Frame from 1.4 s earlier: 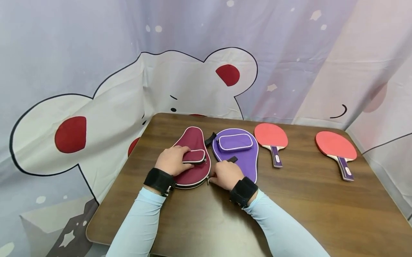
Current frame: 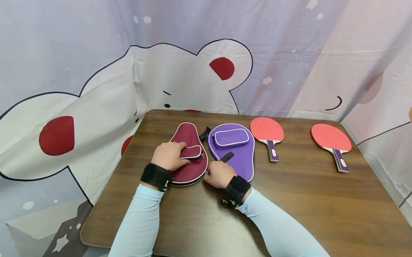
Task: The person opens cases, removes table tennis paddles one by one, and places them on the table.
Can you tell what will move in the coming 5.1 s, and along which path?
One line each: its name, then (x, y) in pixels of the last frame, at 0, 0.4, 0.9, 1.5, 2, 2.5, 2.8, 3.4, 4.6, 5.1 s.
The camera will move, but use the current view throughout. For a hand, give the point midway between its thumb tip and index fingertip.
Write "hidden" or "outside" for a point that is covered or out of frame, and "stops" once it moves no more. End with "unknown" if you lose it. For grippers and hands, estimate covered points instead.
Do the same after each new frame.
right hand: (210, 178) (211, 175) (210, 176) (217, 171) (217, 175) (218, 169) (217, 174) (221, 169) (218, 171) (220, 167)

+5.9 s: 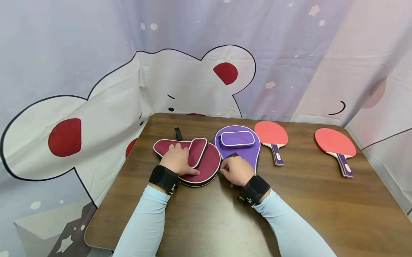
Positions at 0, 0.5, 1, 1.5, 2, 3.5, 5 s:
left hand: (193, 163) (193, 162) (193, 161) (190, 164) (190, 164) (187, 166) (186, 176)
right hand: (222, 172) (221, 175) (216, 179) (221, 173) (215, 180) stops

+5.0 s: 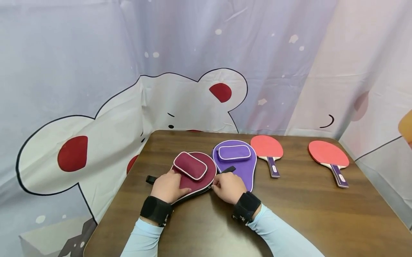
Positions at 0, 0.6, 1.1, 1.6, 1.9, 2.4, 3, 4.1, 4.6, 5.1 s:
maroon paddle case: (185, 177) (185, 178) (185, 182) (186, 185) (188, 184) (188, 185) (186, 186) (185, 187) (185, 187) (185, 183)
left hand: (185, 187) (184, 189) (187, 189) (186, 190) (189, 191) (194, 190) (194, 194) (198, 196) stops
right hand: (214, 188) (208, 193) (213, 190) (209, 192) (213, 187) (207, 194) (208, 190) (207, 191) (208, 194) (211, 189)

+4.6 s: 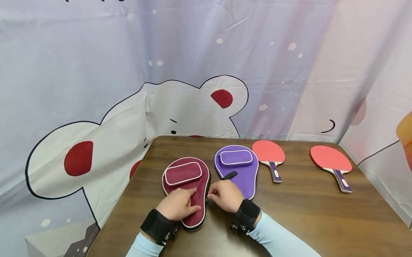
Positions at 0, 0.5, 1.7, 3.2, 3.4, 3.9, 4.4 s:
maroon paddle case: (187, 191) (187, 187) (187, 181) (187, 178) (191, 181) (193, 179) (186, 180)
left hand: (199, 201) (202, 199) (209, 191) (207, 190) (209, 195) (202, 182) (185, 176)
right hand: (210, 198) (212, 193) (222, 190) (207, 203) (215, 188) (210, 184) (197, 189)

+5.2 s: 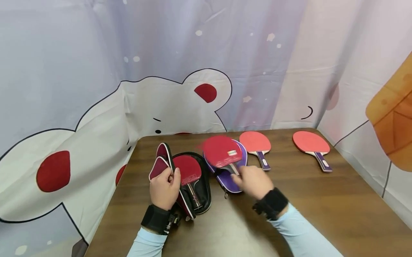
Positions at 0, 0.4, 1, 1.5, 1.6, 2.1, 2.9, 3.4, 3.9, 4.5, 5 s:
dark red paddle with dark handle: (188, 176) (188, 176) (188, 176) (188, 176) (188, 176) (188, 176) (189, 176) (191, 177) (203, 173) (238, 170) (263, 182)

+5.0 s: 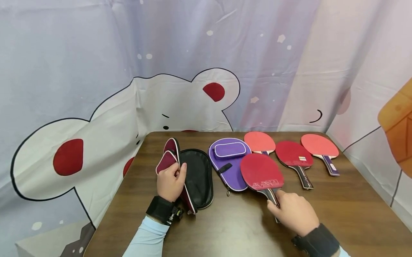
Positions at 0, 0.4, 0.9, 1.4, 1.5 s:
dark red paddle with dark handle: (263, 179) (283, 194) (284, 199) (277, 190) (277, 190)
right hand: (276, 206) (295, 222) (295, 224) (277, 207) (267, 198)

